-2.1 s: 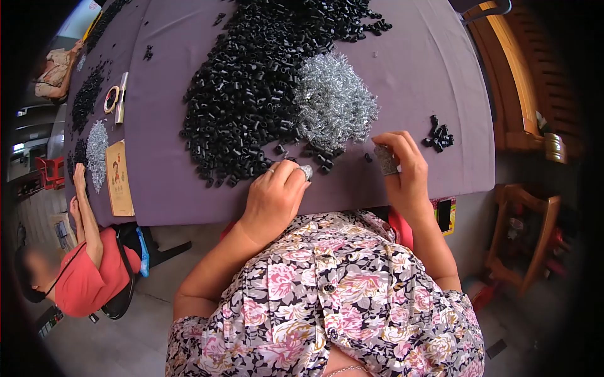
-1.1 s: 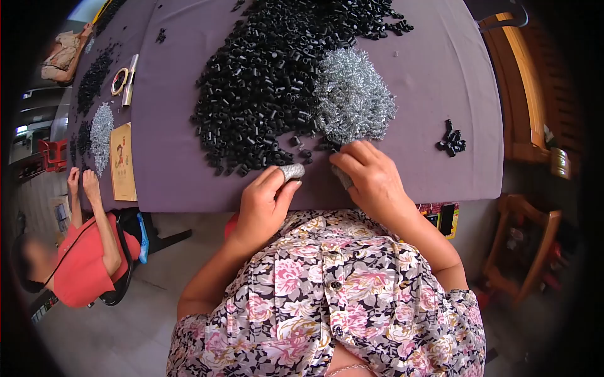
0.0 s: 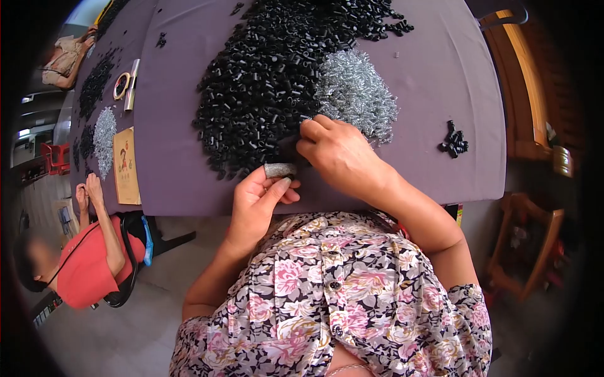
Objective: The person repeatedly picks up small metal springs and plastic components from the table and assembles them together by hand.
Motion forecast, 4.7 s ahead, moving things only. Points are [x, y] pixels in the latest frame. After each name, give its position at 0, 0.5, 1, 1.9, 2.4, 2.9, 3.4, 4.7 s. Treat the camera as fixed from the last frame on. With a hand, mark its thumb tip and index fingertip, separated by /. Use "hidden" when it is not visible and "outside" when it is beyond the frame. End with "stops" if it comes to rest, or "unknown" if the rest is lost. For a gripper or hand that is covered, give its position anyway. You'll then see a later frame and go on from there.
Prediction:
left hand: [286, 179]/[292, 170] [283, 177]/[289, 166] [286, 177]/[291, 167] [281, 174]/[287, 164] [281, 174]/[286, 164] [288, 174]/[293, 164] [297, 176]/[304, 166] [315, 204]/[319, 198]
right hand: [312, 159]/[309, 151] [304, 154]/[303, 145] [310, 153]/[309, 146] [305, 149]/[302, 140] [297, 156]/[294, 143] [301, 154]/[299, 143] [315, 178]/[315, 164] [335, 200]/[322, 183]

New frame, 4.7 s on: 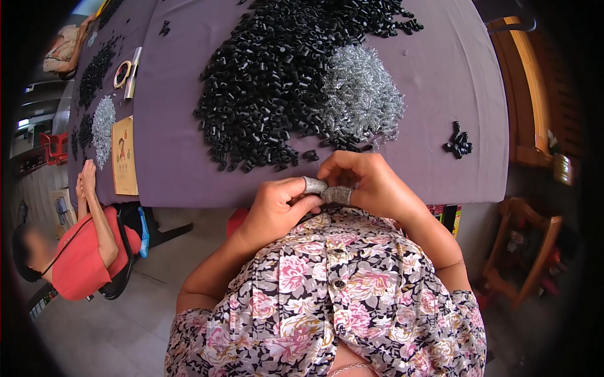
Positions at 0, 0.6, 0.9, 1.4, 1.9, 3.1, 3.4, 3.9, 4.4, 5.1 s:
small black plastic cap: hidden [297, 177] [309, 176] [309, 178] [311, 179] [283, 133] [277, 160] [297, 155] [304, 166] [320, 173]
left hand: [316, 200]/[320, 193] [293, 181]/[299, 172] [306, 181]/[311, 170] [306, 182]/[311, 171] [308, 184]/[313, 173] [282, 138]/[287, 127] [275, 163]/[279, 153] [294, 159]/[299, 147] [301, 171]/[306, 159] [315, 178]/[321, 168]
right hand: [336, 196]/[323, 178] [319, 164]/[309, 150] [360, 169]/[342, 152] [370, 170]/[357, 151] [377, 159]/[372, 149] [392, 163]/[385, 148] [387, 165]/[379, 148] [368, 170]/[357, 152] [347, 160]/[343, 151] [357, 177]/[361, 163]

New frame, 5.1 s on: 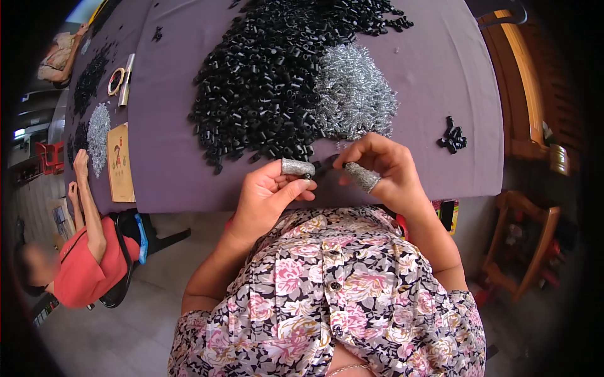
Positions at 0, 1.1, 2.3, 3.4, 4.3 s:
small black plastic cap: [308, 176] [330, 179] [337, 178] hidden hidden
small metal spring: [343, 167] [335, 177] hidden hidden hidden
left hand: [303, 181]/[309, 171] [327, 184]/[334, 175] [332, 185]/[337, 174] [335, 196]/[342, 197] [310, 173]/[311, 167]
right hand: [344, 178]/[348, 164] [341, 187]/[339, 174] [354, 194]/[340, 168] [336, 204]/[328, 174] [437, 146]/[436, 118]

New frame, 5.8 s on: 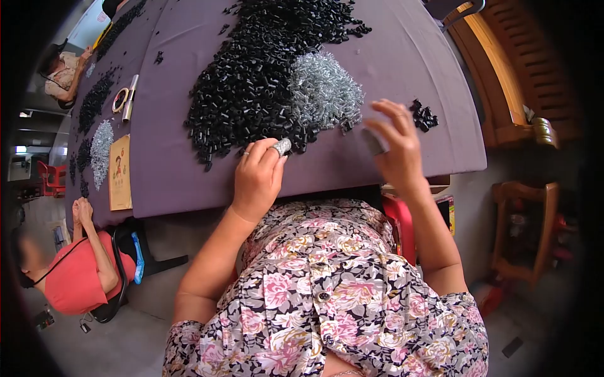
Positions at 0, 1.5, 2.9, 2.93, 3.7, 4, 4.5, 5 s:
small black plastic cap: hidden [288, 170] [302, 184] [301, 183] [301, 193] [295, 186] [300, 186] [300, 175]
left hand: [282, 157]/[279, 149] [279, 172]/[275, 163] [298, 187]/[304, 172] [298, 187]/[304, 171] [298, 195]/[312, 186] [293, 189]/[302, 176] [305, 191]/[306, 174] [297, 177]/[298, 162]
right hand: [375, 138]/[369, 121] [361, 170]/[351, 150] [362, 161]/[342, 143] [361, 161]/[342, 143] [354, 165]/[336, 148] [351, 166]/[340, 150] [318, 194]/[310, 180] [316, 186]/[314, 174]

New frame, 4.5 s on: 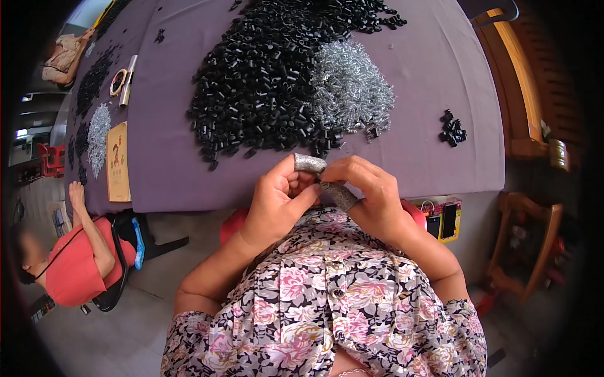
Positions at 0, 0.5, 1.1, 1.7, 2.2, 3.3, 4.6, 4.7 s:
small black plastic cap: [317, 180] [318, 169] [320, 168] [322, 180] [321, 188] [299, 180] [320, 182] [320, 182]
left hand: [322, 185]/[324, 168] [314, 171]/[315, 155] [316, 174]/[320, 157] [320, 188]/[321, 170] [318, 195]/[319, 182] [293, 183]/[298, 171] [317, 185]/[321, 174] [318, 186]/[322, 175]
right hand: [335, 189]/[329, 175] [333, 181]/[332, 169] [334, 179]/[334, 167] [343, 185]/[339, 170] [339, 194]/[330, 175] [326, 171]/[318, 161] [339, 191]/[331, 172] [339, 191]/[331, 172]

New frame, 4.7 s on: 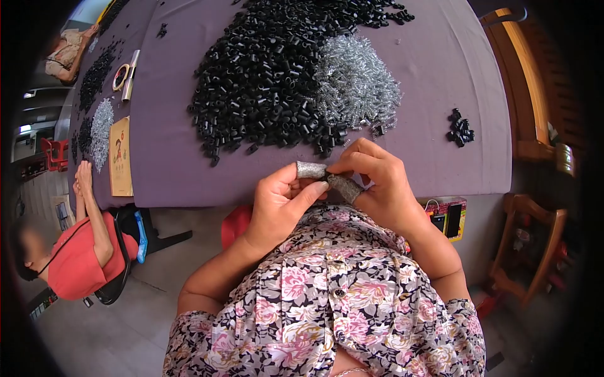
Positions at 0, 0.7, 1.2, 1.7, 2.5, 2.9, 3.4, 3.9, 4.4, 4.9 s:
left hand: [322, 183]/[327, 172] [315, 174]/[324, 165] [324, 163]/[339, 159] [328, 164]/[342, 170] [330, 169]/[346, 172] [332, 168]/[344, 178] [330, 168]/[346, 173] [332, 168]/[347, 176] [329, 170]/[345, 173] [326, 170]/[340, 175]
right hand: [343, 188]/[335, 169] [339, 192]/[324, 155] [335, 179]/[327, 146] [335, 180]/[329, 149] [332, 189]/[328, 151] [332, 190]/[326, 152] [336, 185]/[329, 150] [331, 189]/[328, 150] [328, 191]/[327, 152] [330, 184]/[325, 152]

